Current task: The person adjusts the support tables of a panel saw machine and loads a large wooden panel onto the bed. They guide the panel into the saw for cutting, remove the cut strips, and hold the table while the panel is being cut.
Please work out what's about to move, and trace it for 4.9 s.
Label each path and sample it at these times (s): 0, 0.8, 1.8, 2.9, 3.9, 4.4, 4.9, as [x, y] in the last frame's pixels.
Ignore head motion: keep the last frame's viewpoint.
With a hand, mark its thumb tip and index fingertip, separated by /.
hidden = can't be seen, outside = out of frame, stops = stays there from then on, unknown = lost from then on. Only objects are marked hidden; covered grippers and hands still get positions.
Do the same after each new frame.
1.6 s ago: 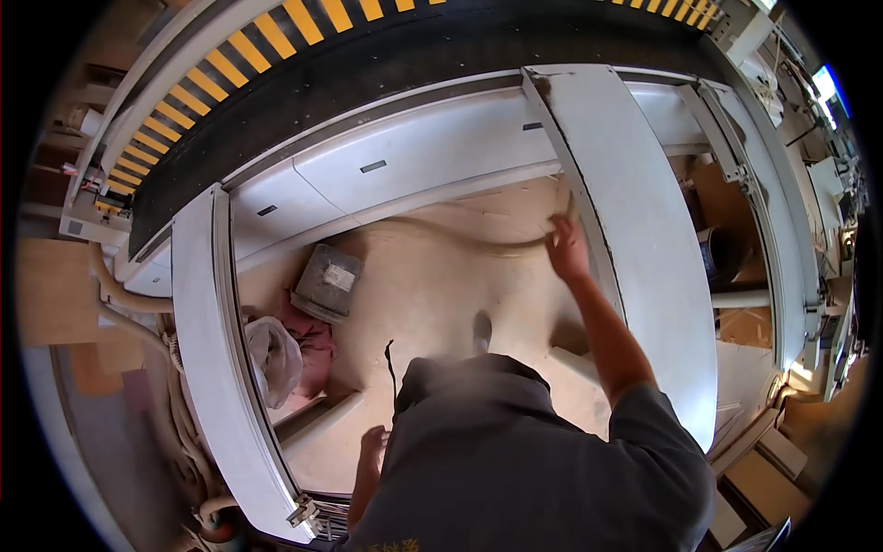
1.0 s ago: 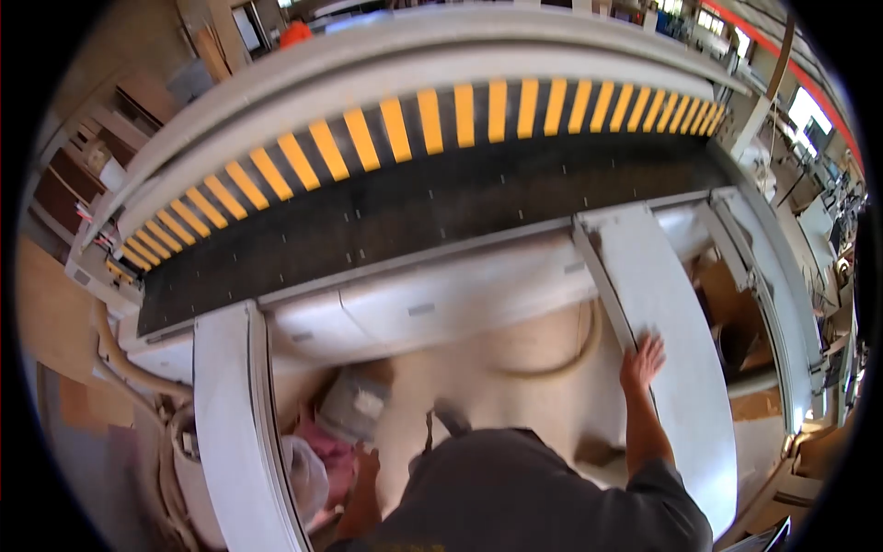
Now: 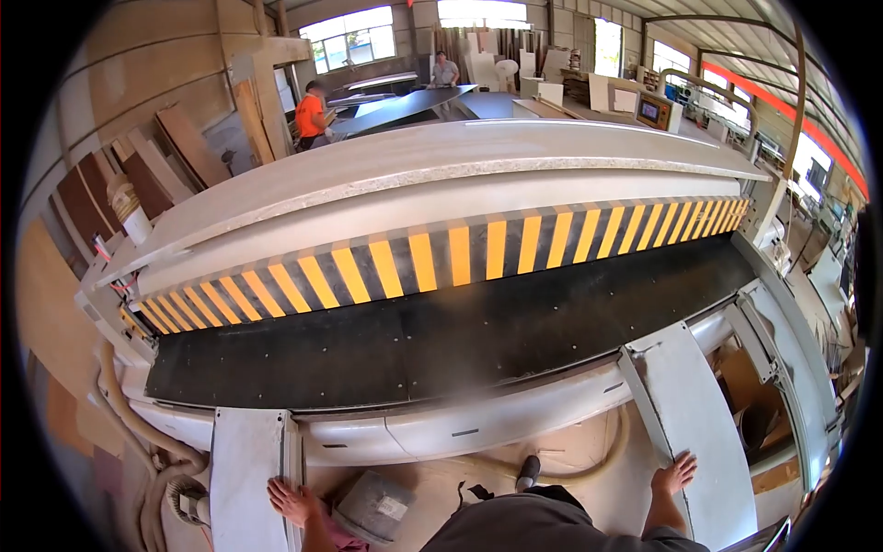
left hand: [299, 489]/[272, 479] [299, 487]/[272, 478] [301, 495]/[275, 482] [470, 512]/[458, 507] [489, 490]/[489, 493] [484, 488]/[492, 491] [484, 495]/[484, 493]
right hand: [668, 474]/[692, 453] [667, 471]/[690, 454] [661, 456]/[689, 444] [687, 388]/[700, 378] stops

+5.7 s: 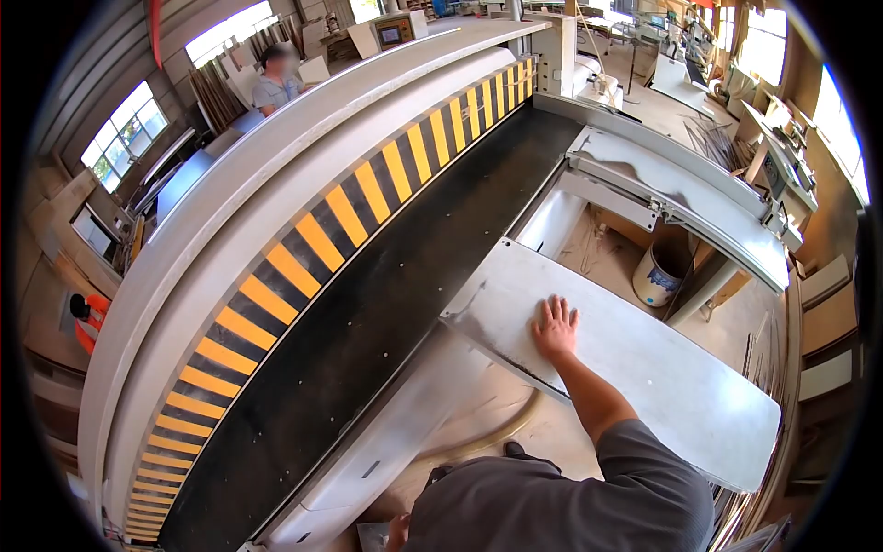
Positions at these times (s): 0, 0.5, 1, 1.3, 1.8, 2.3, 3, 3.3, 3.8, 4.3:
left hand: [414, 511]/[415, 514] [416, 513]/[416, 512] [415, 512]/[416, 514] [415, 512]/[416, 513] [416, 511]/[416, 513] [419, 514]/[419, 517] [399, 522]/[399, 523] [405, 521]/[403, 522] [417, 511]/[415, 512] [408, 505]/[405, 505]

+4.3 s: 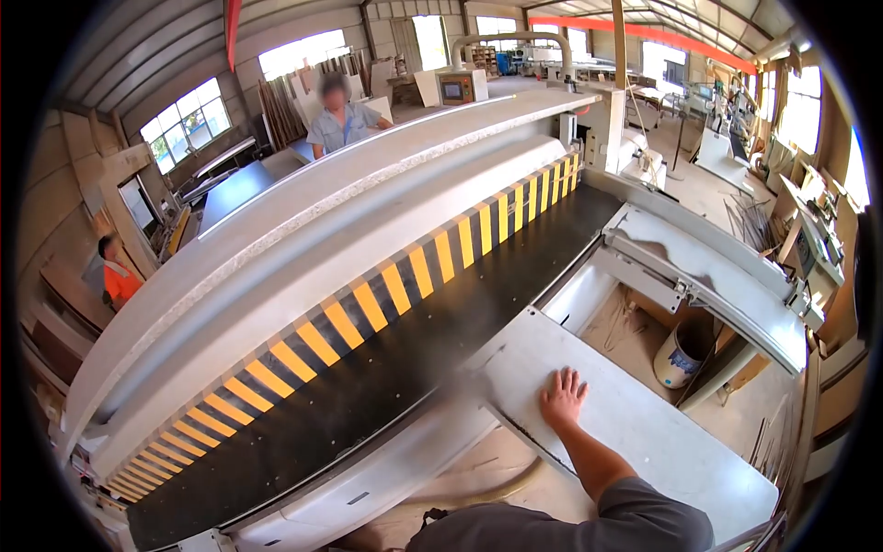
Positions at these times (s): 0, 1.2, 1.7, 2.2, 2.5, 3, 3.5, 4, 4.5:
left hand: [401, 531]/[399, 531] [344, 527]/[355, 508] [339, 469]/[313, 454] [317, 547]/outside [381, 510]/[369, 511] [337, 482]/[308, 458] [349, 468]/[324, 456] stops

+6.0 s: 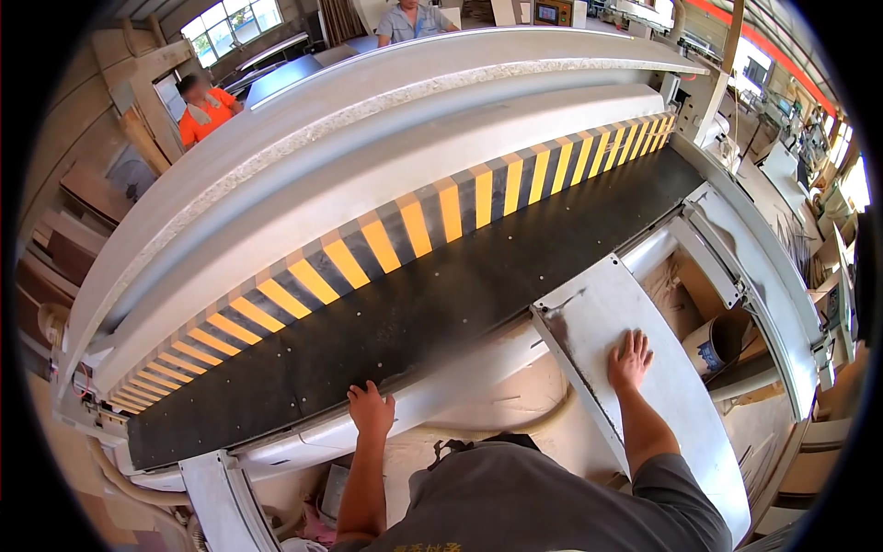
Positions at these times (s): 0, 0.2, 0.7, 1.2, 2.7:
left hand: [389, 395]/[366, 382] [389, 396]/[367, 382] [388, 395]/[367, 382] [395, 392]/[373, 377] [480, 281]/[481, 265]

